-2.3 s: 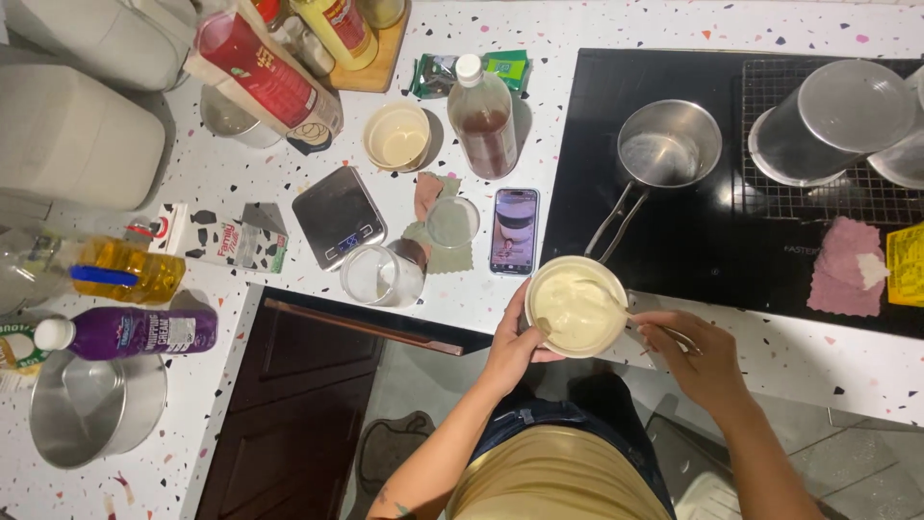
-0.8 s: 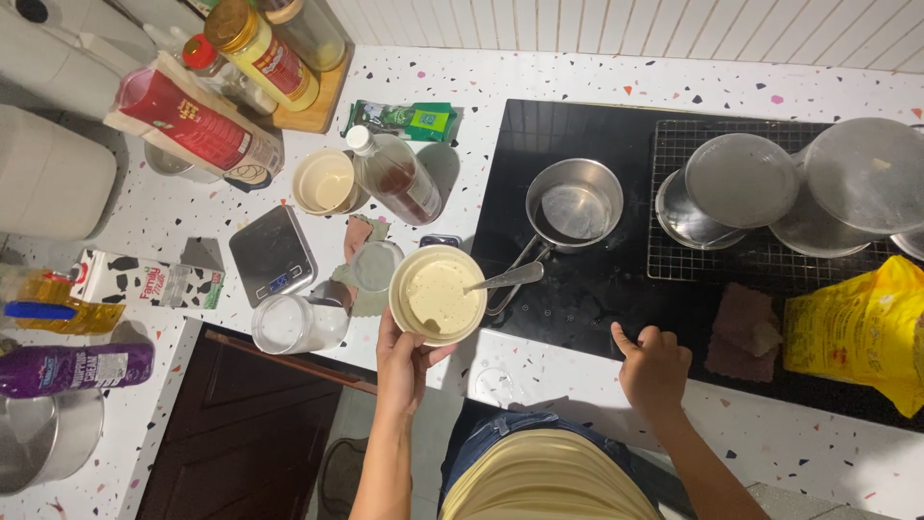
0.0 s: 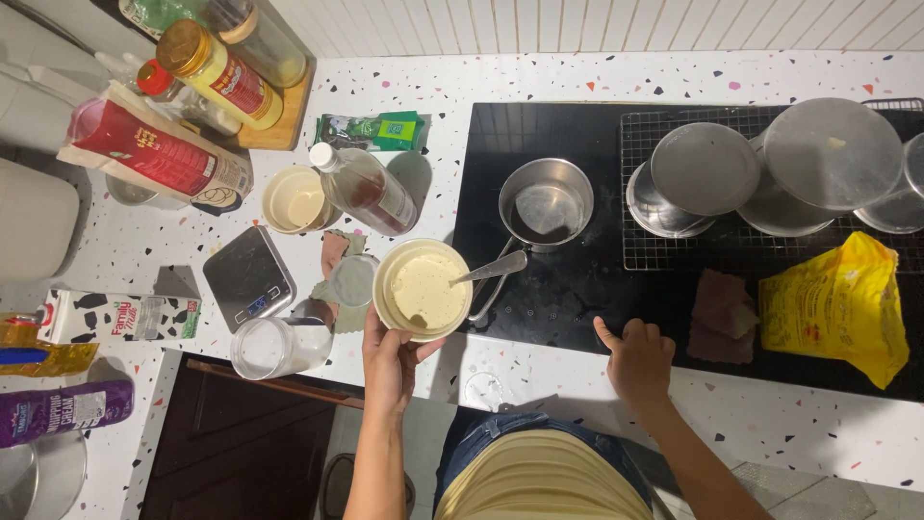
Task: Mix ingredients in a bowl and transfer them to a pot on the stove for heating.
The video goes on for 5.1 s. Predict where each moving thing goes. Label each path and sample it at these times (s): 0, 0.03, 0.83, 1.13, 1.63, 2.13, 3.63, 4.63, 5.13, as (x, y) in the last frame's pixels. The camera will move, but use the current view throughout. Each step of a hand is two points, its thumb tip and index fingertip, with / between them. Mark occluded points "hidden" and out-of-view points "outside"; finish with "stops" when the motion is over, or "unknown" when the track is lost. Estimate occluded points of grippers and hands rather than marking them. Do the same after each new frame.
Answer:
yellow ceramic bowl: (423, 289) (423, 289) (421, 290) (423, 281) (482, 211) (509, 188) (531, 194) (527, 185) (524, 182)
metal spoon: (484, 272) (483, 272) (483, 271) (488, 265) (538, 205) (555, 153) (549, 188) (575, 176) (572, 197)
left hand: (406, 330)/(390, 287) (406, 330)/(389, 287) (404, 332)/(386, 289) (406, 319)/(389, 277) (456, 242)/(442, 204) (481, 220)/(467, 178) (500, 217)/(491, 172) (497, 210)/(487, 166) (493, 207)/(482, 162)
right hand: (624, 343)/(598, 319) (625, 343)/(599, 319) (593, 345)/(570, 318) (562, 329)/(547, 306) (564, 197)/(556, 193) (568, 152)/(566, 148) (575, 211)/(561, 196) (626, 175)/(613, 172) (614, 190)/(601, 193)

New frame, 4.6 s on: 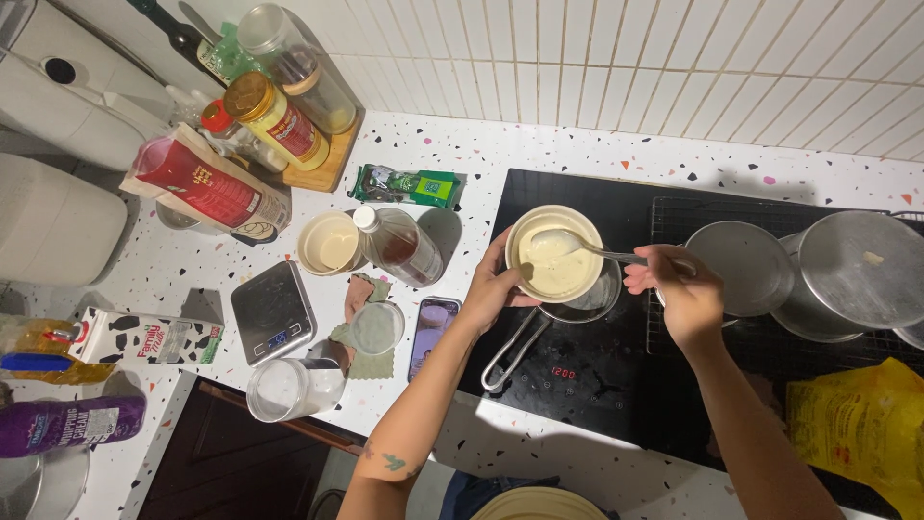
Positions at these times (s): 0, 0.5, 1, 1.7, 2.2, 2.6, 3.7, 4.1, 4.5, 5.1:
yellow ceramic bowl: (554, 253) (551, 249) (550, 248) (553, 246) (555, 243) (552, 239) (559, 240) (558, 240) (561, 237) (564, 231)
metal spoon: (603, 253) (599, 272) (598, 263) (603, 268) (600, 262) (614, 257) (630, 254) (630, 254) (629, 257) (625, 268)
left hand: (523, 274)/(516, 228) (519, 271)/(511, 224) (518, 270)/(511, 224) (523, 269)/(518, 223) (523, 264)/(517, 217) (522, 261)/(514, 210) (523, 262)/(523, 207) (521, 262)/(524, 209) (524, 263)/(529, 210) (518, 256)/(537, 216)
right hand: (655, 260)/(642, 254) (642, 273)/(629, 272) (646, 270)/(630, 266) (630, 276)/(622, 271) (642, 270)/(626, 264) (657, 271)/(643, 262) (675, 270)/(663, 262) (674, 272)/(662, 263) (666, 276)/(656, 265) (643, 292)/(639, 280)

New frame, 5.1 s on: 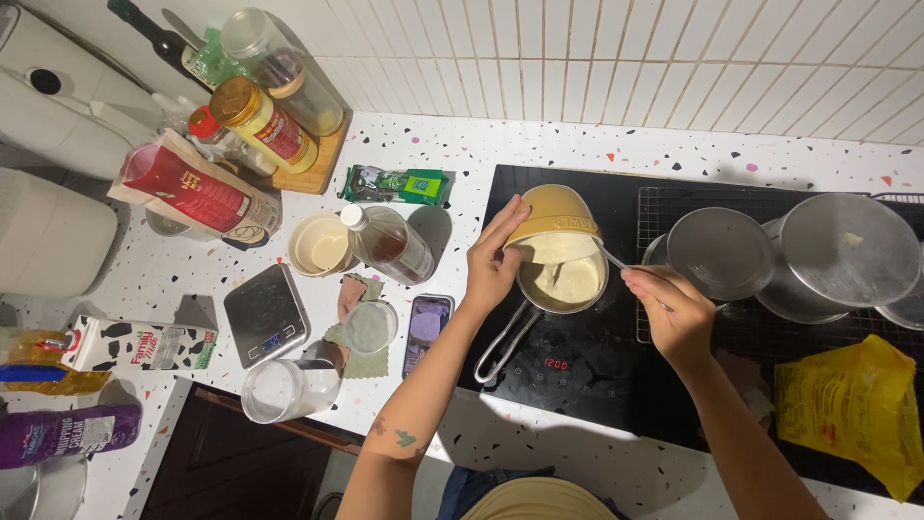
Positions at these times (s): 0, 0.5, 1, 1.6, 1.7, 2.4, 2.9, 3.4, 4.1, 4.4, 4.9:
yellow ceramic bowl: (553, 224) (556, 220) (554, 219) (548, 216) (544, 216) (527, 216) (558, 228) (557, 220) (556, 214) (548, 211) (541, 214)
metal spoon: (614, 259) (611, 256) (603, 282) (603, 274) (591, 276) (615, 259) (605, 228) (607, 249) (610, 267) (613, 276) (590, 285)
left hand: (508, 251)/(526, 209) (510, 248)/(524, 205) (509, 248)/(522, 206) (507, 246)/(512, 198) (505, 243)/(505, 194) (496, 244)/(486, 193) (519, 250)/(518, 198) (513, 248)/(524, 207) (512, 245)/(519, 205) (507, 242)/(510, 200) (505, 241)/(500, 196)
right hand: (632, 281)/(628, 269) (636, 278)/(632, 267) (650, 296)/(639, 290) (623, 271)/(617, 270) (620, 272)/(611, 274) (679, 249)/(664, 255) (634, 245)/(629, 233) (637, 274)/(631, 263) (656, 285)/(646, 280) (648, 286)/(641, 277) (618, 277)/(610, 279)

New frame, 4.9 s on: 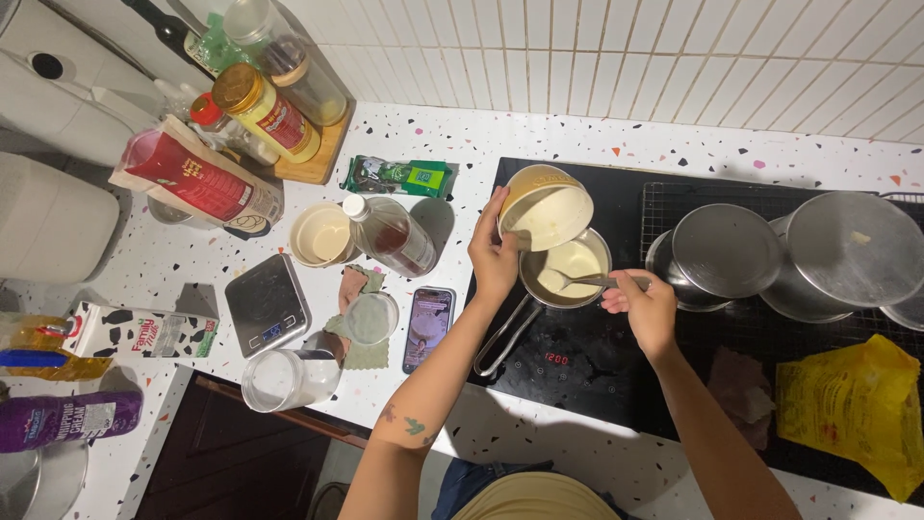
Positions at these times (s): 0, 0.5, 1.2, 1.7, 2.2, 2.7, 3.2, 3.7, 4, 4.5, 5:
yellow ceramic bowl: (546, 208) (531, 206) (559, 217) (559, 211) (558, 207) (558, 203) (559, 208) (555, 206) (551, 204) (539, 207) (527, 203)
metal spoon: (593, 280) (624, 271) (602, 215) (606, 237) (610, 247) (612, 262) (608, 251) (613, 274) (603, 271) (589, 269) (604, 257)
left hand: (508, 235)/(504, 189) (500, 232)/(490, 186) (524, 241)/(513, 194) (517, 240)/(518, 194) (516, 235)/(517, 196) (516, 234)/(519, 195) (518, 236)/(519, 197) (514, 235)/(517, 196) (512, 231)/(507, 190) (510, 236)/(492, 194) (505, 233)/(480, 196)
right hand: (621, 273)/(613, 275) (680, 264)/(665, 267) (631, 235)/(623, 224) (630, 263)/(628, 250) (650, 271)/(645, 260) (659, 283)/(652, 277) (655, 273)/(645, 266) (656, 288)/(647, 281) (624, 277)/(620, 268) (618, 268)/(612, 265) (628, 254)/(623, 252)

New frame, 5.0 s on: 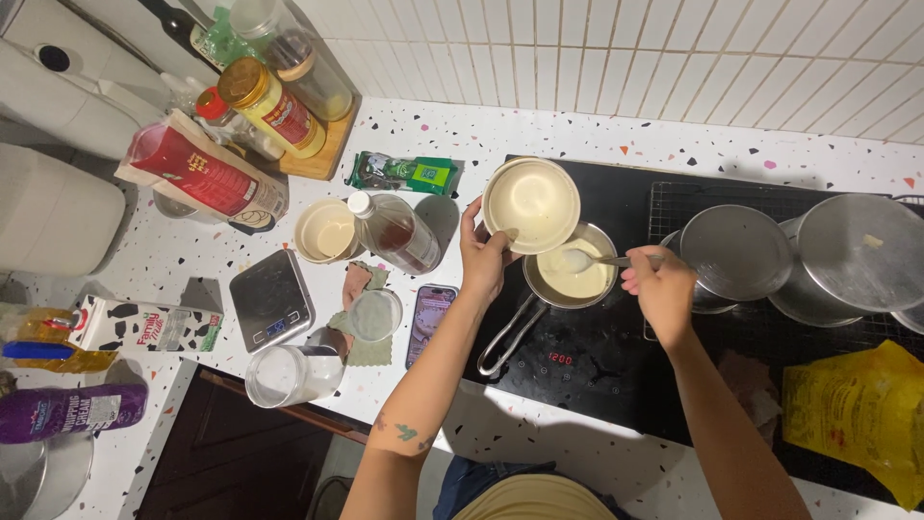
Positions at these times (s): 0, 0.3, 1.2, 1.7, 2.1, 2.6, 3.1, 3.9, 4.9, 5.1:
yellow ceramic bowl: (531, 205) (516, 227) (633, 412) (628, 407) (651, 416) (659, 422) (659, 422) (653, 419) (507, 306) (499, 271)
metal spoon: (608, 260) (609, 260) (617, 252) (622, 257) (611, 256) (626, 259) (628, 263) (623, 253) (612, 270) (618, 268)
small steel saucepan: (570, 266) (570, 266) (570, 266) (570, 266) (570, 266) (570, 266) (593, 268) (595, 260) stops
left hand: (508, 235)/(484, 197) (488, 260)/(469, 225) (598, 422)/(593, 379) (596, 420)/(587, 377) (618, 433)/(608, 385) (563, 398)/(550, 377) (499, 353)/(513, 343) (626, 425)/(610, 372) (480, 340)/(466, 280) (479, 304)/(457, 254)
right hand: (632, 257)/(627, 255) (634, 253)/(630, 254) (645, 243)/(639, 248) (649, 236)/(647, 242) (638, 245)/(634, 248) (650, 244)/(646, 250) (649, 241)/(646, 244) (650, 238)/(646, 241) (651, 264)/(641, 267) (664, 264)/(652, 269)

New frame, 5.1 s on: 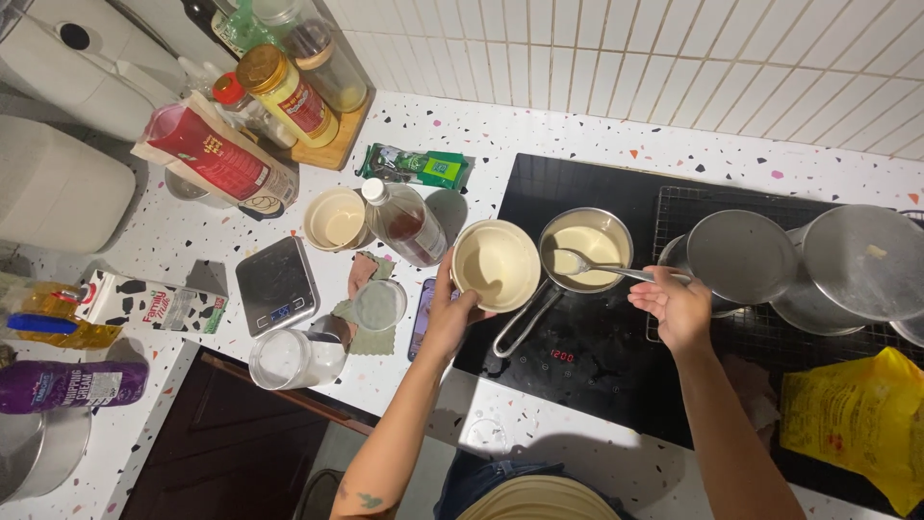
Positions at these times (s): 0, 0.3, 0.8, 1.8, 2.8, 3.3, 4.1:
yellow ceramic bowl: (495, 266) (502, 241) (551, 232) (569, 251) (563, 239) (573, 207) (576, 199)
metal spoon: (614, 269) (633, 256) (614, 234) (580, 275) (614, 251) (629, 240) (636, 253)
left hand: (474, 298)/(455, 248) (484, 275)/(459, 228) (527, 266)/(508, 213) (537, 284)/(531, 222) (541, 277)/(521, 202) (547, 249)/(536, 173) (547, 240)/(542, 168)
right hand: (659, 266)/(647, 271) (697, 254)/(681, 256) (656, 240)/(648, 232) (601, 309)/(589, 290) (651, 278)/(646, 266) (674, 261)/(666, 249) (699, 276)/(681, 263)

